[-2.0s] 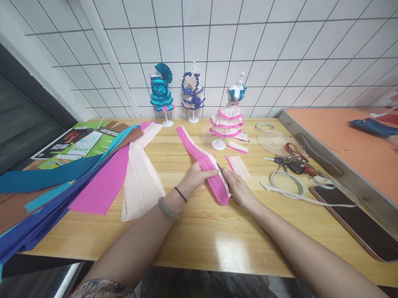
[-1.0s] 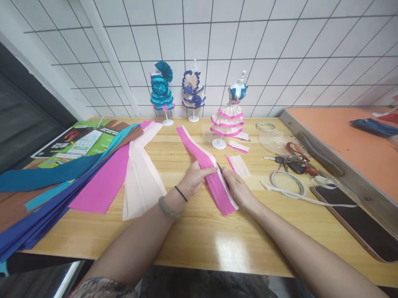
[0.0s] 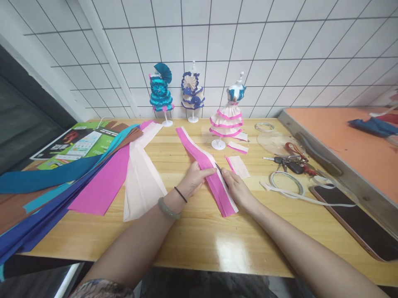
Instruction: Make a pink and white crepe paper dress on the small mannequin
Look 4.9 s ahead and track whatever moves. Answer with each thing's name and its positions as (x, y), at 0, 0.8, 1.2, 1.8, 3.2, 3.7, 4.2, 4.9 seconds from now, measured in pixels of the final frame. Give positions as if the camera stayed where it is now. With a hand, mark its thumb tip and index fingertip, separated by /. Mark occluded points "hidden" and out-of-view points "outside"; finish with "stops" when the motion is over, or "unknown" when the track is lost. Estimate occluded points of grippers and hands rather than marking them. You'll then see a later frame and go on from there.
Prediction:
pink and white crepe paper strip: (209, 166) (210, 172) (213, 176) (213, 178) (212, 176) (215, 180) stops
left hand: (218, 171)/(213, 164) (214, 166)/(210, 161) (218, 169)/(214, 162) (219, 170)/(214, 163) (213, 164)/(208, 155) (218, 170)/(213, 159) stops

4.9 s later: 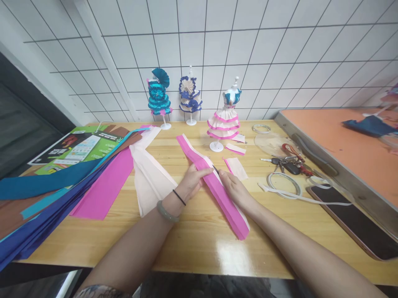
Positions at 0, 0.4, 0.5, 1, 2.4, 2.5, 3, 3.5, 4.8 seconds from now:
pink and white crepe paper strip: (214, 183) (215, 185) (215, 185) (215, 185) (216, 188) (216, 189) stops

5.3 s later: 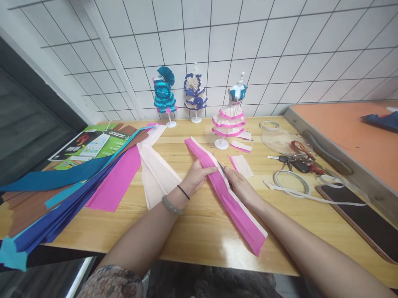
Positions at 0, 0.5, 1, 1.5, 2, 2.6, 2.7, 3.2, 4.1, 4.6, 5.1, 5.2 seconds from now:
pink and white crepe paper strip: (223, 190) (223, 190) (223, 191) (223, 192) (222, 194) (225, 195) (224, 195) (224, 195) (225, 198) (226, 200) (231, 206) (231, 206)
right hand: (224, 166)/(219, 178) (223, 166)/(217, 178) (223, 166)/(218, 179) (223, 167)/(216, 176) (223, 167)/(226, 182) (223, 165)/(212, 169) (223, 165)/(213, 170) (223, 165)/(215, 174) (224, 166)/(224, 180) (223, 166)/(221, 179) stops

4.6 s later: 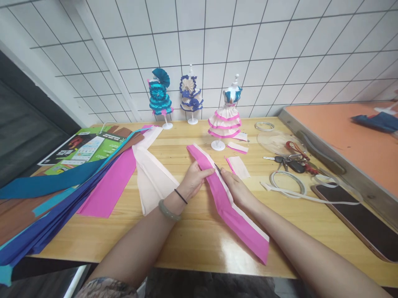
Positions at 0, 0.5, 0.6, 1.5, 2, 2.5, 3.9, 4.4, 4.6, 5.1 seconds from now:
pink and white crepe paper strip: (223, 203) (228, 208) (228, 208) (225, 211) stops

